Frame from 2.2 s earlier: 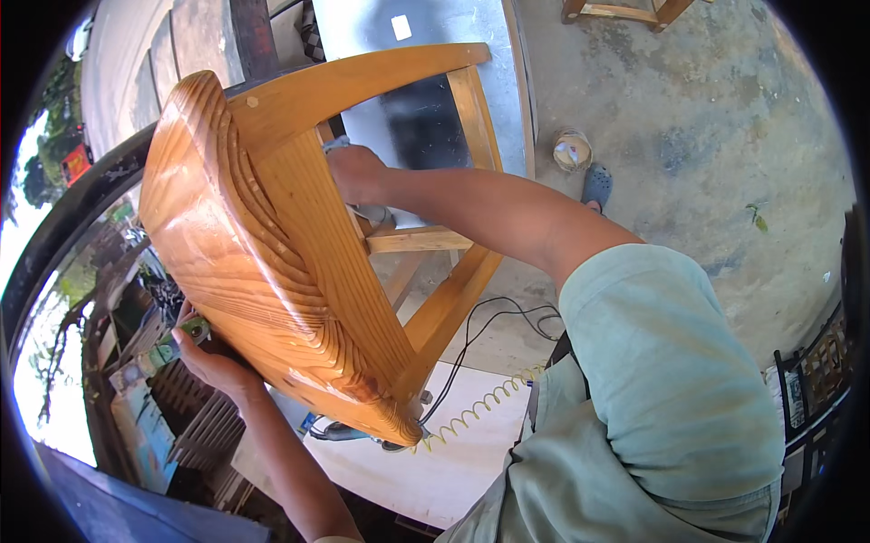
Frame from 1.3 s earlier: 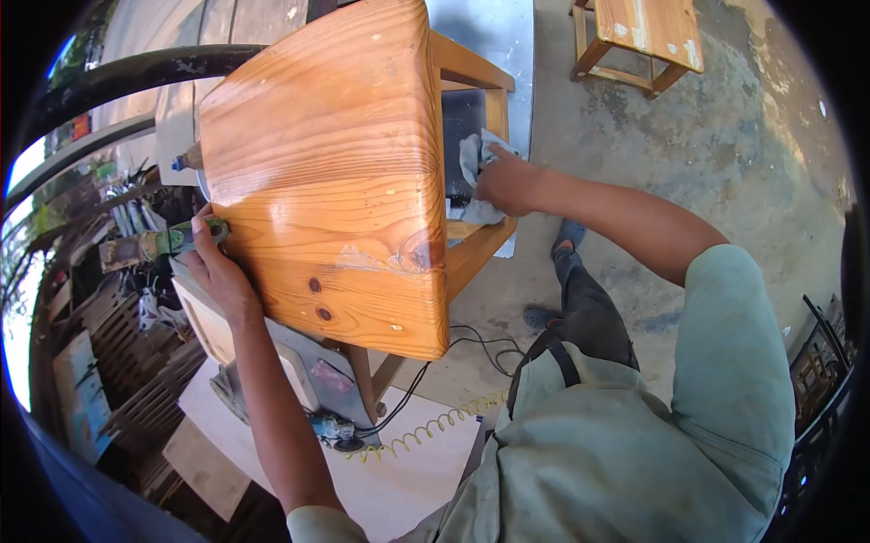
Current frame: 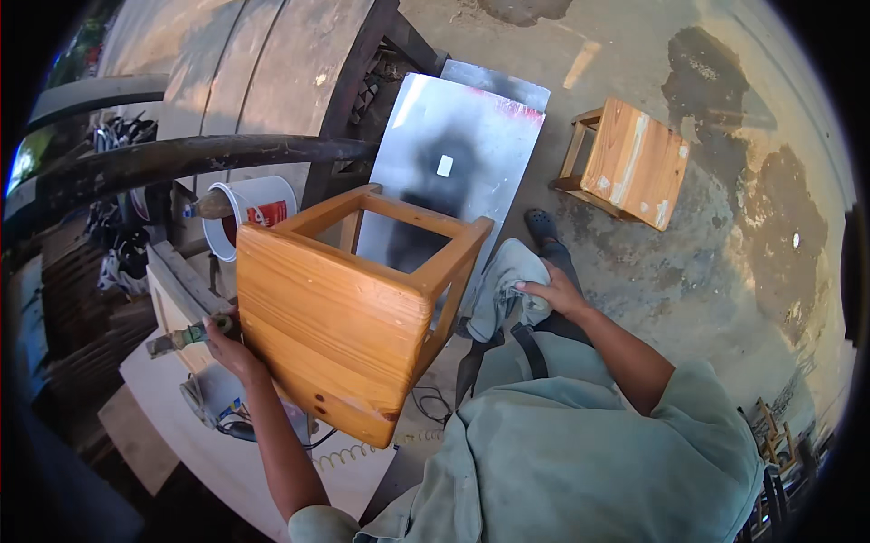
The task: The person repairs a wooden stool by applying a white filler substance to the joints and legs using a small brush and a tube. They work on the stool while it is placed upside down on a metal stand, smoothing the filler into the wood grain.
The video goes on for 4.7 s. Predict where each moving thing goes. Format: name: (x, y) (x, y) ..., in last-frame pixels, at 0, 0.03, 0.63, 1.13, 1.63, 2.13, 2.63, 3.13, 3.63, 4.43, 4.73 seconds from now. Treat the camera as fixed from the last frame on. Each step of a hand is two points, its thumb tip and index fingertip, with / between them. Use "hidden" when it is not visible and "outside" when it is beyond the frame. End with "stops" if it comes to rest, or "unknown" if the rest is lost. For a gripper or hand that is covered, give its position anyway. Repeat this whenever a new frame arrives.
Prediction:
varnished wooden stool: (351, 310) (350, 309) (355, 311) (354, 299) (363, 311) (363, 307) (357, 311) (336, 315) (351, 364) (360, 278) (352, 273)
light blue-grey cloth: (507, 285) (514, 284) (381, 204) (412, 203) (263, 216) (324, 203) (447, 189) (335, 215) (455, 398) (546, 182) (377, 131)
green-handled putty knife: (188, 335) (186, 341) (190, 328) (196, 327) (194, 333) (198, 341) (202, 380) (247, 400) (197, 311) (230, 170) (216, 184)
left hand: (208, 316)/(227, 310) (203, 321)/(223, 316) (210, 313)/(228, 315) (217, 310)/(233, 311) (217, 317)/(236, 319) (221, 325)/(237, 327) (217, 355)/(228, 351) (247, 383)/(264, 377) (214, 304)/(227, 311) (262, 187)/(257, 197) (247, 192)/(242, 201)
right hand: (514, 289)/(512, 266) (522, 274)/(519, 254) (367, 215)/(364, 183) (398, 210)/(394, 196) (272, 244)/(263, 204) (329, 214)/(320, 193) (433, 175)/(437, 177) (314, 244)/(330, 229) (425, 413)/(407, 376) (538, 174)/(524, 177) (376, 140)/(379, 160)

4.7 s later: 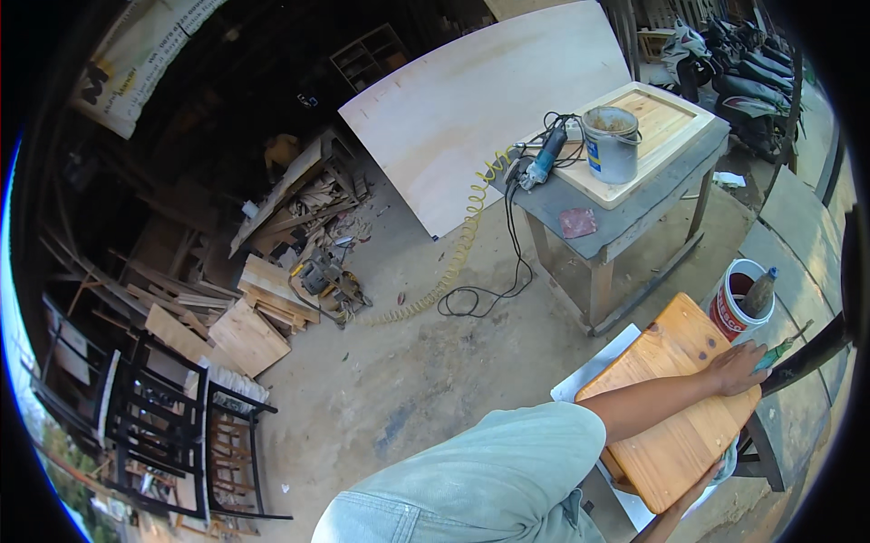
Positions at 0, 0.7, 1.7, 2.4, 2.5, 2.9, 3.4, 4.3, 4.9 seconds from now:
varnished wooden stool: (673, 400) (680, 401) (670, 402) (649, 392) stops
light blue-grey cloth: (725, 462) (687, 506) hidden (686, 402) (677, 420) (748, 509) (702, 388) (653, 487) (659, 476)
green-handled putty knife: (779, 350) (783, 350) (773, 360) (768, 327) (768, 323) (771, 321) (774, 321) (769, 319) (778, 325)
left hand: (762, 375)/(758, 353) (763, 376)/(763, 350) (762, 375)/(760, 356) (756, 354)/(752, 351) (756, 351)/(752, 347) (757, 351)/(751, 348) (756, 353)/(745, 353) (754, 344)/(743, 345) (760, 352)/(753, 351)
right hand: (722, 464)/(710, 445) (698, 444)/(683, 436) (648, 468)/(652, 475) (678, 413)/(682, 413) (675, 430)/(679, 430) (755, 495)/(751, 499) (715, 386)/(699, 395) (650, 497)/(643, 497) (656, 498)/(663, 510)

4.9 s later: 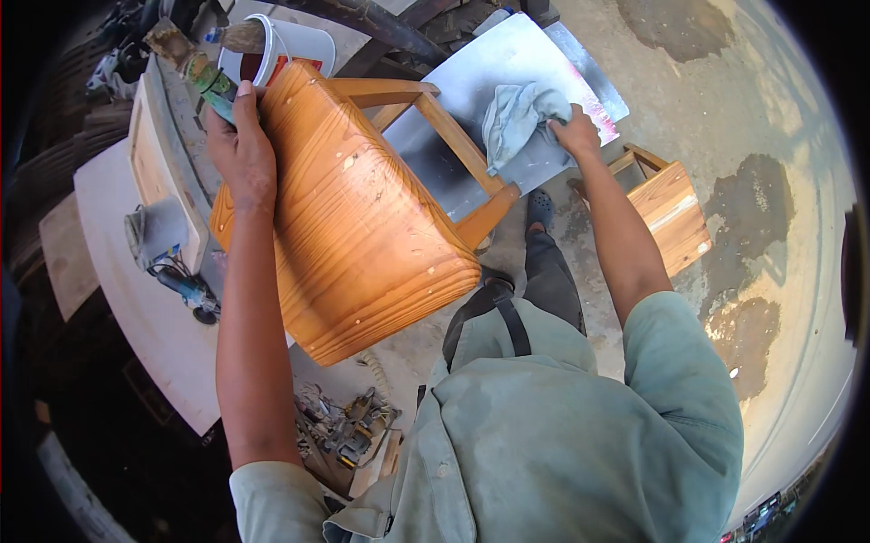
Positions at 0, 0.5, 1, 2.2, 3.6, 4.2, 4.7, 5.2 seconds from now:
varnished wooden stool: (360, 210) (349, 243) (270, 357) (389, 190) (365, 201) (368, 192) stops
light blue-grey cloth: (519, 119) (396, 216) stops
green-handled putty knife: (197, 71) (267, 77) (365, 445) (266, 151) (284, 133) (265, 263) (293, 312) (275, 173)
left hand: (241, 85)/(254, 86) (294, 97)/(289, 92) (356, 427)/(312, 372) (389, 209)/(400, 206) (339, 272)/(345, 266) (265, 324)/(271, 312) (292, 318)/(313, 310) (287, 170)/(288, 149)
right hand: (550, 124)/(573, 108) (370, 176)/(387, 80) (335, 418)/(326, 343) (272, 160)/(291, 153) (286, 159)/(306, 131) (262, 281)/(265, 244) (308, 343)/(312, 330) (457, 286)/(459, 285)

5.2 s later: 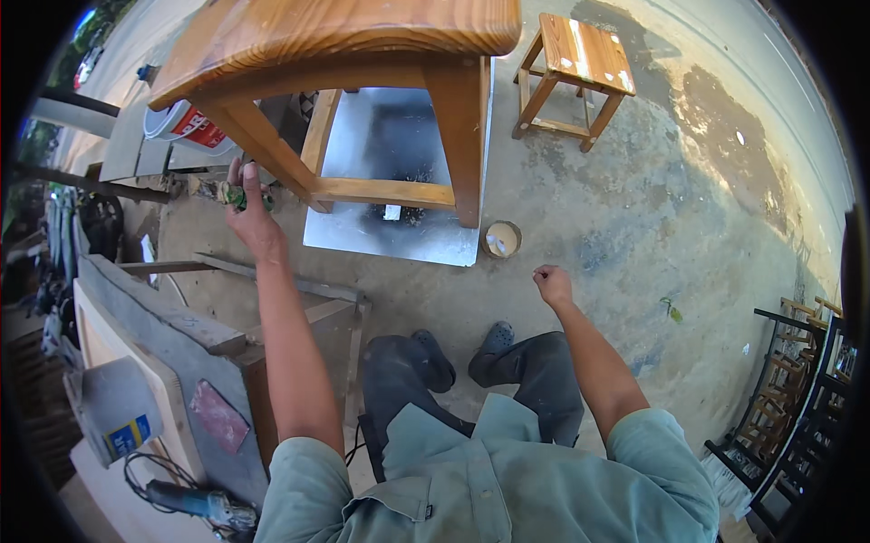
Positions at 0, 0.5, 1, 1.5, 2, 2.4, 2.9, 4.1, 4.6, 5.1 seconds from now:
varnished wooden stool: (360, 81) (390, 148) (405, 126) (376, 127) (391, 131) (388, 127) (388, 127) (373, 70) (368, 66) (372, 105)
green-handled putty knife: (234, 195) (218, 160) (238, 133) (241, 160) (255, 169) (256, 164) (260, 165) (252, 167) (249, 165) (292, 241)
left hand: (248, 164)/(242, 157) (248, 135)/(243, 121) (271, 122)/(256, 102) (274, 147)/(263, 129) (289, 156)/(282, 139) (290, 157)/(283, 139) (289, 157)/(285, 138) (278, 154)/(276, 140) (276, 153)/(278, 138) (299, 225)/(323, 204)
right hand: (534, 274)/(535, 275) (507, 244)/(508, 241) (518, 226)/(513, 224) (508, 232)/(510, 229) (534, 206)/(540, 204) (472, 211)/(473, 204) (483, 222)/(485, 190) (439, 225)/(473, 188) (437, 214)/(471, 177) (424, 249)/(431, 218)

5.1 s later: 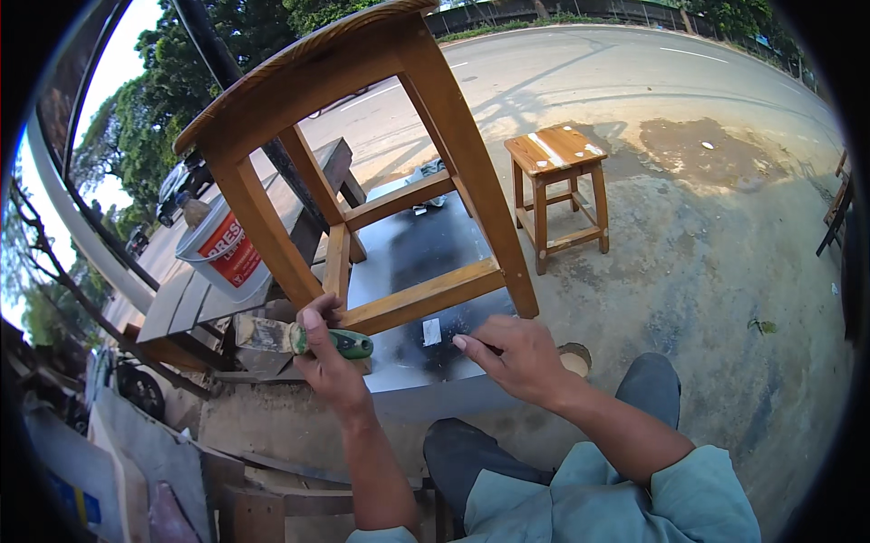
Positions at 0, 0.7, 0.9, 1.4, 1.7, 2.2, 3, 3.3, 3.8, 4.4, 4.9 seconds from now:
varnished wooden stool: (364, 170) (366, 187) (359, 188) (372, 179) (362, 185) (364, 195) (396, 223) (407, 220) (416, 224) stops
green-handled putty knife: (302, 339) (567, 298) (572, 302) (532, 226) (519, 217) (593, 288) (527, 279) (504, 275) (495, 262) stops
left hand: (307, 311)/(337, 302) (492, 297)/(469, 265) (489, 297)/(461, 258) (487, 302)/(459, 264) (483, 305)/(455, 266) (489, 309)/(472, 263) (483, 303)/(451, 281) (487, 302)/(455, 285) stops
right hand: (471, 350)/(465, 305) (558, 327)/(553, 314) (572, 314)/(565, 307) (545, 247)/(523, 227) (545, 226)/(509, 224) (592, 302)/(592, 273) (541, 298)/(527, 260) (527, 314)/(510, 275) (523, 301)/(514, 262) stops

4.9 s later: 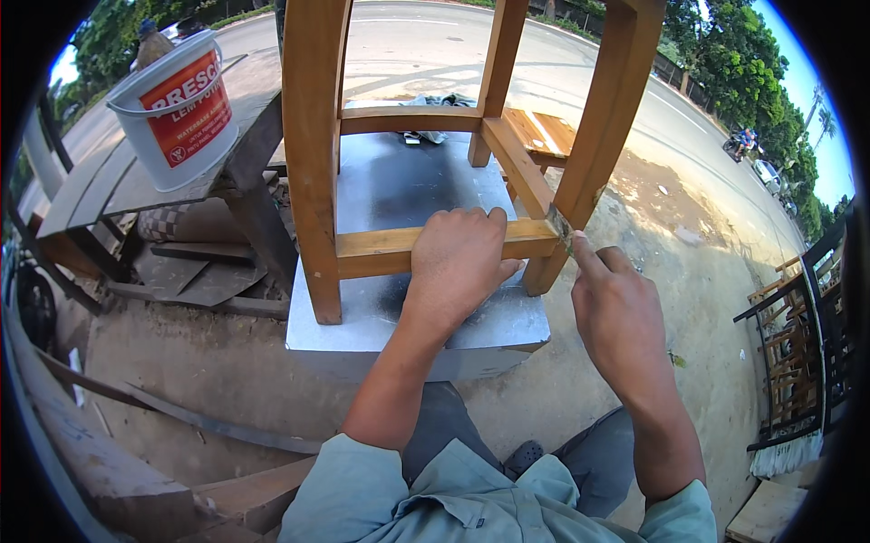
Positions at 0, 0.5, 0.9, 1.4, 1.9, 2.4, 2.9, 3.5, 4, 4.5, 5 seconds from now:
varnished wooden stool: (449, 149) (449, 145) (450, 146) (449, 145) (449, 146) (449, 145) (449, 145) (449, 144) (445, 145) (428, 143) (439, 110)
green-handled putty knife: (563, 227) (559, 223) (560, 225) (561, 231) (565, 221) (558, 223) (562, 227) (559, 223) (561, 220) (581, 244) (588, 356)
left hand: (516, 268)/(485, 236) (516, 267)/(486, 237) (517, 267)/(486, 236) (517, 267)/(486, 237) (518, 267)/(486, 237) (516, 268)/(486, 236) (516, 267)/(487, 236) (516, 267)/(486, 236) (515, 265)/(484, 235) (511, 266)/(476, 237) (538, 251)/(537, 219)
right hand: (581, 286)/(582, 236) (577, 286)/(578, 234) (584, 282)/(578, 241) (580, 288)/(579, 243) (585, 278)/(581, 237) (576, 284)/(577, 236) (587, 278)/(582, 238) (580, 282)/(580, 239) (583, 281)/(581, 236) (598, 304)/(602, 254) (594, 373)/(595, 348)

